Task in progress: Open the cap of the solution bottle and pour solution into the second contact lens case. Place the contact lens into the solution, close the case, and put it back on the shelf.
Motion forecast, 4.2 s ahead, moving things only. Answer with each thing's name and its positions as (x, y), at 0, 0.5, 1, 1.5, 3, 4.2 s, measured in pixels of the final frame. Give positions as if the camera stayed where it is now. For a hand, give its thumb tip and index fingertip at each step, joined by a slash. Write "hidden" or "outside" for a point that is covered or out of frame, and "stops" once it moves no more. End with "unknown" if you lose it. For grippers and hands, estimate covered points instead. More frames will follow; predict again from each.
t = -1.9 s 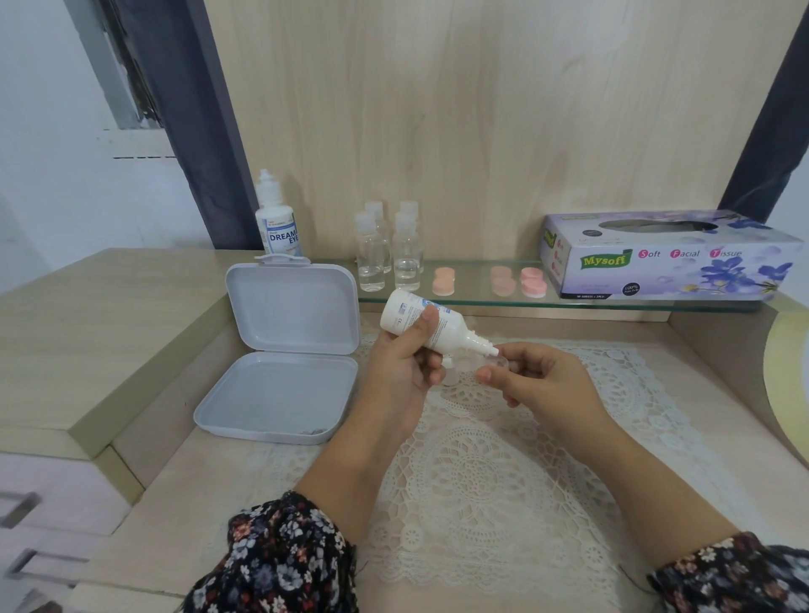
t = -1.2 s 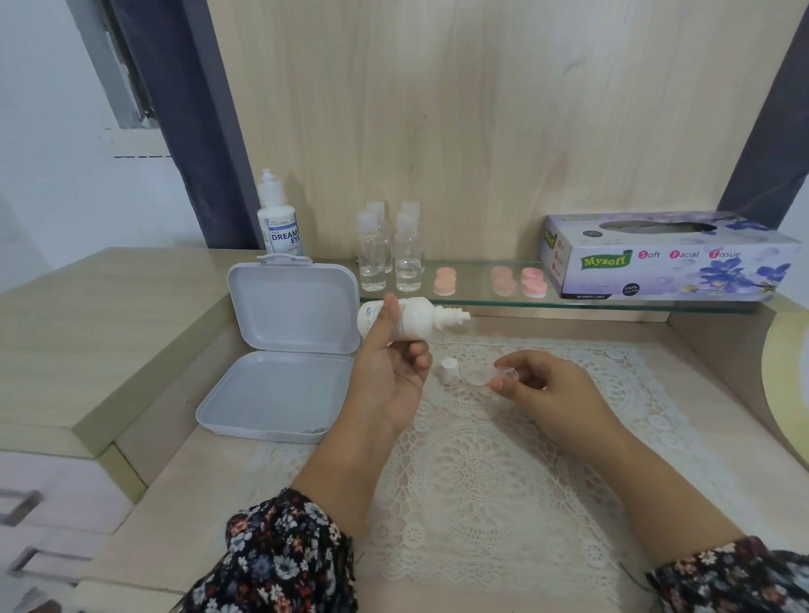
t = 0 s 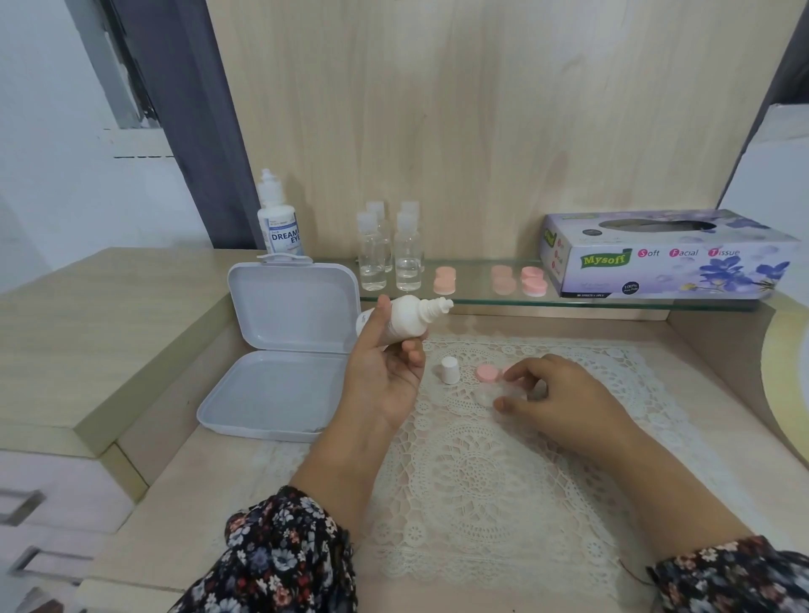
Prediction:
small white solution bottle: (401, 319) (409, 319) (413, 323) (425, 336) (471, 357) (412, 335)
white bottle cap: (450, 369) (450, 369) (468, 350) (495, 332) (526, 325) (411, 303)
left hand: (391, 298)/(408, 311) (387, 296)/(418, 310) (395, 302)/(421, 316) (419, 312)/(427, 325) (489, 357)/(478, 352) (441, 333)/(415, 311)
right hand: (495, 398)/(501, 377) (465, 358)/(467, 336) (459, 347)/(459, 342) (500, 346)/(497, 322) (543, 306)/(529, 337) (505, 406)/(506, 383)

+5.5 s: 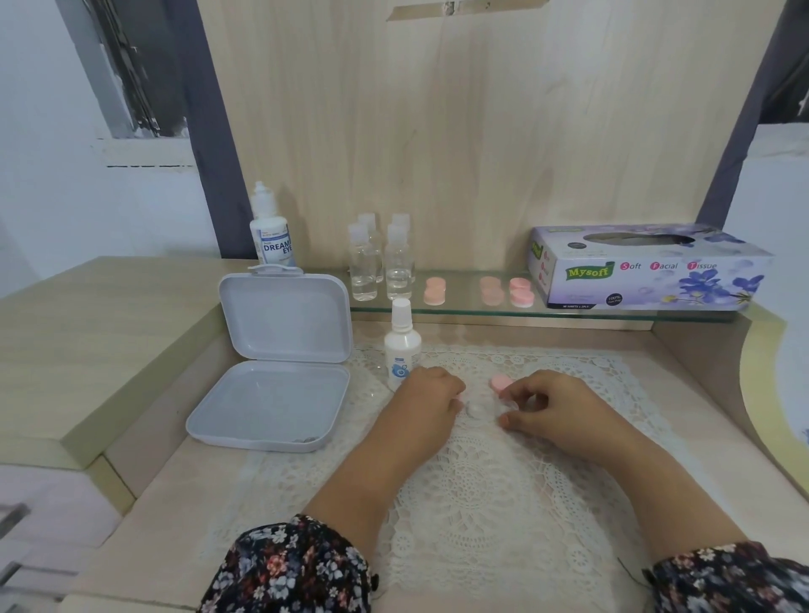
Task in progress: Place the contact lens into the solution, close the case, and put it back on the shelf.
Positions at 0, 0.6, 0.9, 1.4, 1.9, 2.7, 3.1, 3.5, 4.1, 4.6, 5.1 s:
left hand: (457, 391)/(459, 387) (483, 398)/(488, 385) (487, 400)/(488, 385) (476, 404)/(496, 380) (477, 406)/(491, 375) (501, 418)/(474, 397) (491, 412)/(488, 391) (498, 413)/(475, 387) (495, 415)/(486, 368) (497, 410)/(477, 385) (487, 408)/(482, 381)

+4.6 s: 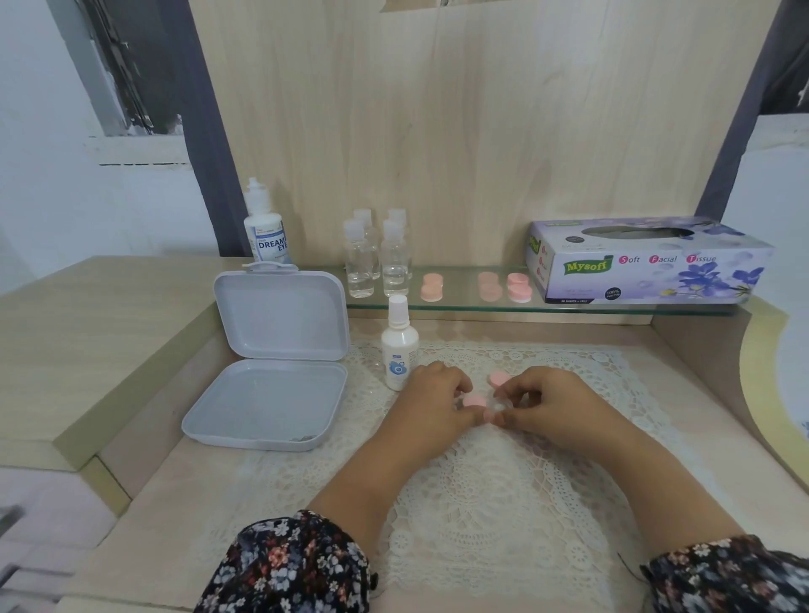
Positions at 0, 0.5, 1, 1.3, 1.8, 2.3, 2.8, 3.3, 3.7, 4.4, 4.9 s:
pink lens case lid: (498, 378) (498, 378) (498, 378) (498, 378) (498, 378) (498, 378) (498, 378) (498, 378) (499, 382) (513, 383) (503, 398)
left hand: (496, 407)/(475, 382) (486, 405)/(480, 377) (480, 412)/(491, 377) (495, 408)/(485, 367) (490, 409)/(489, 367) (489, 409)/(493, 371) (487, 408)/(487, 375) (497, 408)/(482, 372) (479, 410)/(487, 379) (482, 408)/(485, 394) (481, 406)/(485, 392)
right hand: (489, 415)/(493, 401) (491, 417)/(493, 399) (489, 416)/(492, 401) (490, 415)/(493, 402) (489, 417)/(493, 400) (490, 417)/(495, 402) (489, 415)/(494, 400) (487, 416)/(493, 401) (511, 405)/(504, 379) (504, 386)/(510, 365) (498, 409)/(499, 379)

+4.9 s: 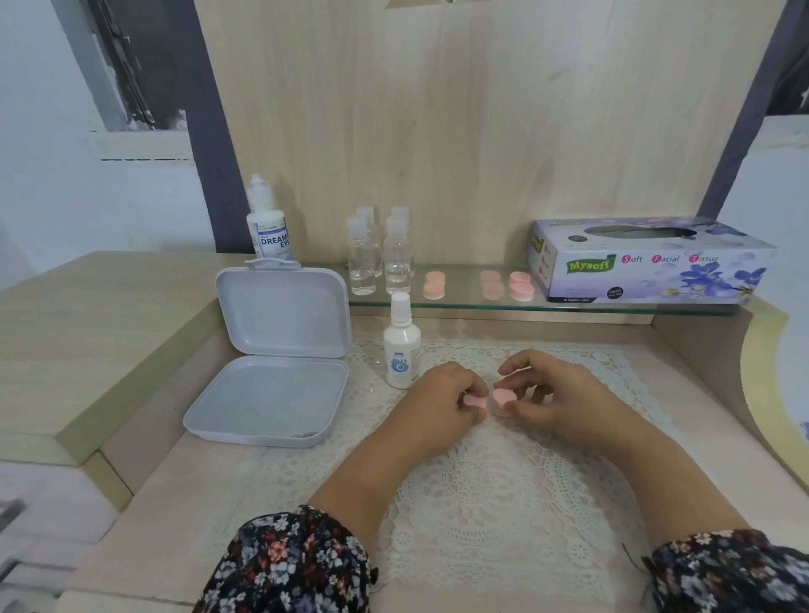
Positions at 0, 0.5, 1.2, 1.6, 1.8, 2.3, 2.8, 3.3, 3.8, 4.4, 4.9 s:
right hand: (499, 407)/(501, 377) (494, 405)/(495, 379) (495, 410)/(490, 355) (490, 418)/(491, 345) (495, 409)/(490, 343) (494, 415)/(496, 335) (487, 418)/(489, 338) (491, 408)/(489, 348) (495, 419)/(491, 354) (498, 415)/(491, 350) (491, 408)/(486, 355)

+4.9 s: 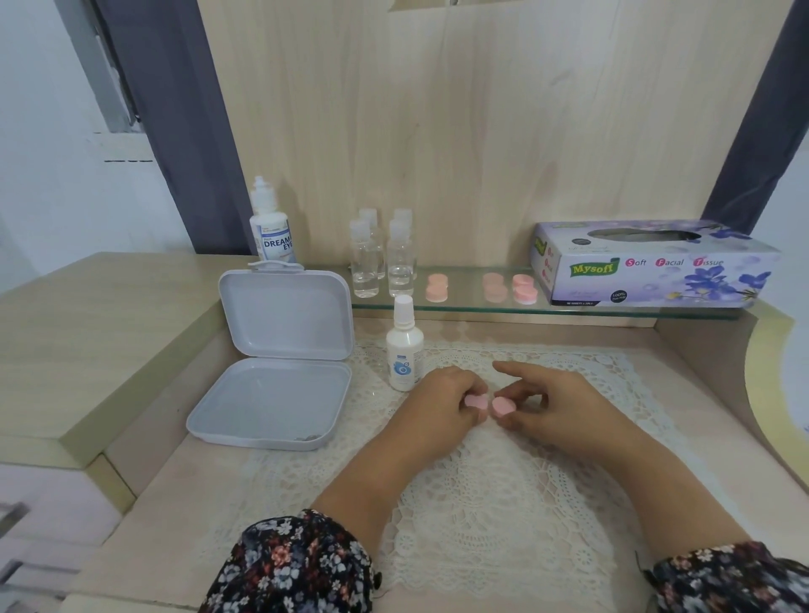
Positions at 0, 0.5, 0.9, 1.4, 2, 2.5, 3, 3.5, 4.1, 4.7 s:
clear contact lens case base: (490, 408) (492, 402) (487, 363) (467, 283) (463, 289) stops
pink lens case lid: (477, 401) (478, 393) (476, 352) (464, 275) stops
pink lens case lid: (503, 406) (505, 401) (498, 367) (469, 283) (464, 289) stops
clear contact lens case base: (494, 291) (494, 291) (494, 291) (494, 291) (494, 291) (494, 291) (496, 289) (502, 334) (491, 412) (491, 413)
pale peach lens case lid: (493, 279) (493, 279) (493, 279) (493, 279) (493, 279) (493, 279) (493, 278) (490, 325) (479, 404) (478, 405)
pale peach lens case lid: (496, 292) (496, 292) (496, 292) (496, 292) (496, 292) (496, 292) (497, 290) (514, 337) (505, 410) (505, 411)
left hand: (483, 404)/(487, 388) (466, 398)/(471, 380) (456, 401)/(455, 401) (453, 406)/(451, 403) (451, 404)/(450, 400) (452, 406)/(451, 401) (452, 407)/(451, 401) (452, 406)/(451, 402) (482, 407)/(486, 376) (488, 407)/(482, 398)
right hand: (494, 411)/(489, 358) (498, 407)/(492, 373) (492, 375)/(485, 346) (464, 283)/(465, 264) (458, 286)/(473, 289) (492, 283)/(507, 272) (497, 284)/(513, 285) (503, 340)/(506, 336) (507, 420)/(491, 404) (492, 416)/(492, 403)

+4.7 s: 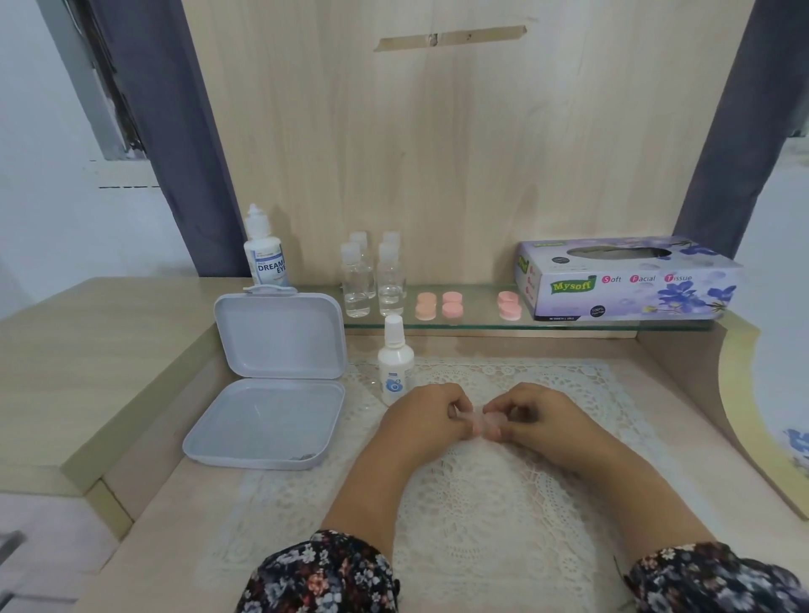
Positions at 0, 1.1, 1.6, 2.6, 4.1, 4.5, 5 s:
pale peach lens case lid: (469, 420) (472, 421) (472, 420) (479, 398) stops
pale peach lens case lid: (494, 425) (496, 425) (498, 425) (497, 424) (494, 422) (504, 406) (526, 400)
left hand: (478, 422)/(472, 413) (476, 427)/(485, 395) (491, 426)/(479, 387) (454, 407)/(484, 383) (477, 425)/(475, 407) stops
right hand: (482, 430)/(481, 417) (485, 430)/(480, 416) (485, 429)/(481, 416) (486, 431)/(482, 419) (477, 434)/(484, 371) (507, 413)/(494, 359) (520, 399)/(519, 349)

